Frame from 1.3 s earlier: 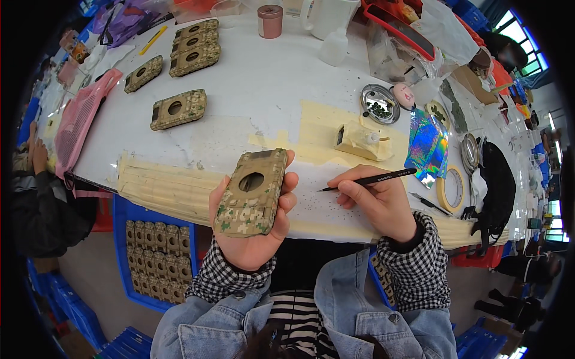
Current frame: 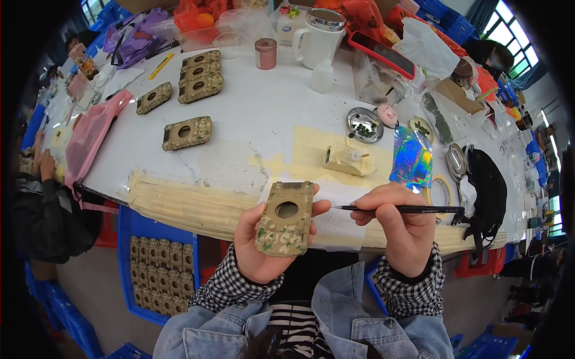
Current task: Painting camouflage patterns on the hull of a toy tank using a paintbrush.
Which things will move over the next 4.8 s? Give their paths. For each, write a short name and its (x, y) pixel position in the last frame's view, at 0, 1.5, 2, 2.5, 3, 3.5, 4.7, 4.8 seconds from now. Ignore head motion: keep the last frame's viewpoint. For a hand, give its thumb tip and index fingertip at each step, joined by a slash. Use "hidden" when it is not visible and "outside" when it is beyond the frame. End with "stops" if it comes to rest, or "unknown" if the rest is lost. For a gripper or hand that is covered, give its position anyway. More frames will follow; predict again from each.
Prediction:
camouflage toy tank hull: (286, 218) (289, 237) (294, 224) (301, 217) (306, 216) hidden (306, 217) (305, 217)
black tweezers: (400, 209) (398, 193) (407, 204) (395, 243) (393, 242) (391, 245) (397, 230) (396, 226)
left hand: (256, 200)/(308, 185) (260, 208)/(317, 195) (268, 203)/(317, 189) (271, 197)/(322, 191) (279, 200)/(318, 194) unknown
right hand: (375, 206)/(362, 202) (365, 198)/(357, 193) (366, 210)/(358, 201) (345, 263)/(337, 233) (346, 263)/(333, 235) (342, 264)/(329, 237) (354, 251)/(346, 221) (364, 246)/(353, 216)

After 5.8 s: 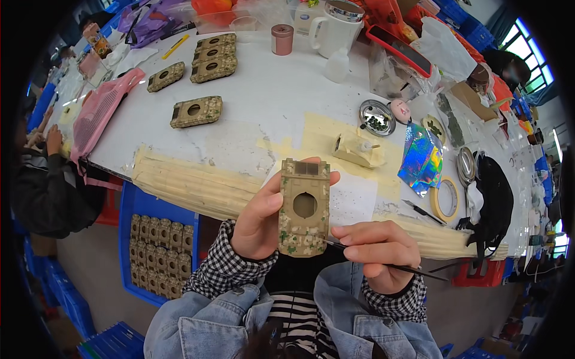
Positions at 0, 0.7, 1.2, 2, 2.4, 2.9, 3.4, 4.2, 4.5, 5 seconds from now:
camouflage toy tank hull: (304, 208) (315, 188) (322, 186) (211, 151) (197, 135) stops
camouflage toy tank hull: (166, 77) (166, 77) (166, 77) (166, 77) (166, 77) (166, 77) (137, 78) (312, 218) (320, 226) (324, 227)
black tweezers: (385, 261) (423, 239) (420, 231) (417, 220) (416, 218) (427, 232) (424, 235) (388, 234) (391, 237) (392, 238)
left hand: (279, 193)/(316, 163) (289, 171)/(332, 167) (295, 171)/(335, 168) (210, 173)/(194, 134) (188, 162)/(178, 125) (163, 94)/(159, 68) (130, 93)/(126, 83) (290, 231)/(288, 186) (296, 226)/(303, 198) (301, 218)/(308, 201)
right hand: (359, 277)/(348, 252) (424, 251)/(404, 225) unknown

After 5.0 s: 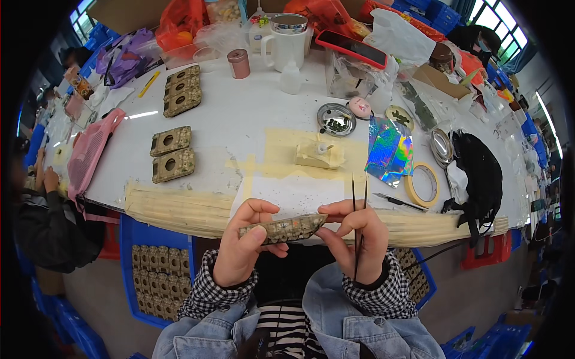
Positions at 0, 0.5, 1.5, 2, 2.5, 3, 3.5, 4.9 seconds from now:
camouflage toy tank hull: (283, 230) (311, 221) (308, 212) (297, 212) (264, 197) (258, 181) (264, 189) (253, 187)
black tweezers: (358, 232) (379, 230) (371, 220) (358, 229) (383, 202) (355, 166) (381, 179) (355, 164)
thin needle applicator with wooden handle: (329, 147) (329, 147) (329, 147) (329, 147) (329, 147) (329, 147) (342, 161) (330, 145)
left hand: (261, 224)/(275, 209) (273, 212)/(314, 222) (274, 211)/(318, 219) (261, 200)/(305, 193) (262, 219)/(261, 167) (267, 212)/(249, 160) (273, 221)/(255, 163) (262, 218)/(241, 168)
right hand: (318, 230)/(338, 228) (336, 226)/(362, 221) (329, 223)/(355, 207) (316, 230)/(335, 228) (357, 187)/(364, 181) (337, 153)/(340, 141) (352, 167)/(359, 154) (339, 148)/(344, 141)

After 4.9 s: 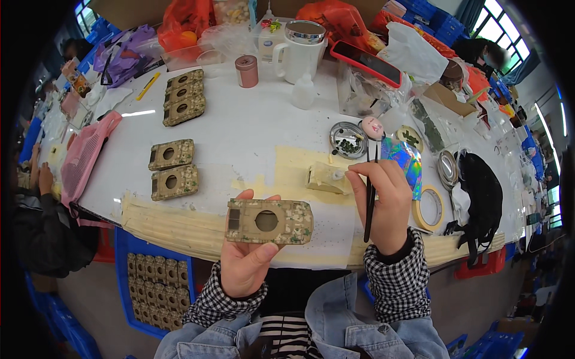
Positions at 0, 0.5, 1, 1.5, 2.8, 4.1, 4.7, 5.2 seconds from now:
camouflage toy tank hull: (269, 222) (286, 232) (290, 233) (298, 238) (272, 234) (236, 228) stops
black tweezers: (370, 193) (388, 226) (391, 246) (370, 264) (382, 204) (339, 231) stops
thin needle applicator with wooden handle: (347, 173) (352, 213) (354, 238) (331, 259) (354, 178) (342, 176) stops
left hand: (274, 248)/(249, 191) (291, 259)/(266, 198) (263, 231)/(291, 205) (276, 237)/(298, 208) (242, 236)/(270, 202) (195, 224)/(241, 193) (197, 223)/(234, 192) (197, 223)/(239, 194)
right hand: (355, 175)/(361, 169) (359, 213)/(367, 202) (360, 239)/(365, 227) (333, 261)/(341, 250) (364, 179)/(371, 175) (313, 237)/(311, 232) stops

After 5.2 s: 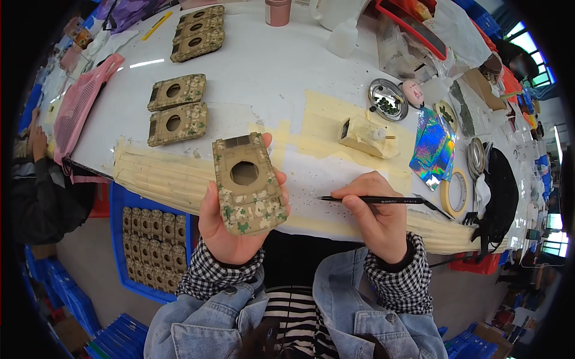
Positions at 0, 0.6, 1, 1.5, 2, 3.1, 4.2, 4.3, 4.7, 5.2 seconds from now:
camouflage toy tank hull: (249, 184) (249, 184) (249, 183) (248, 183) (286, 180) hidden hidden hidden (301, 181) (301, 181)
black tweezers: (372, 199) (372, 203) (372, 203) (373, 202) (419, 201) (404, 230) stops
left hand: (202, 174)/(259, 141) (200, 175)/(260, 141) (199, 174)/(260, 141) (201, 174)/(259, 141) (267, 193)/(273, 141) unknown
right hand: (343, 201)/(339, 196) (343, 205)/(339, 200) (342, 206)/(339, 202) (346, 202)/(341, 199) (407, 191)/(386, 189) (374, 215)/(362, 205) stops

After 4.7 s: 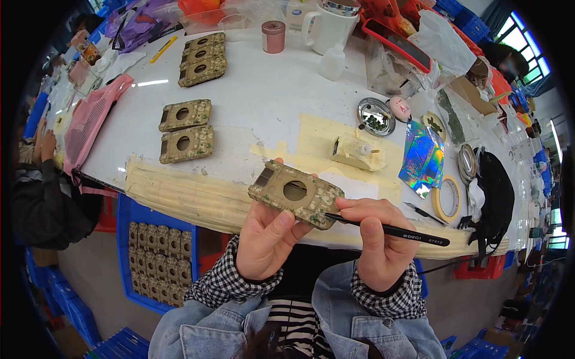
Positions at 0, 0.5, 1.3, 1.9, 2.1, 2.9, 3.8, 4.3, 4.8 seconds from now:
camouflage toy tank hull: (296, 194) (297, 194) (297, 194) (296, 194) (296, 194) (302, 197) (305, 203) (300, 203) (315, 208)
black tweezers: (386, 229) (387, 228) (387, 226) hidden hidden (400, 231) (423, 207) (395, 174) (410, 223)
thin needle applicator with wooden handle: (373, 151) (373, 151) (373, 151) (373, 151) (373, 151) (373, 151) (373, 151) (375, 149) (374, 211)

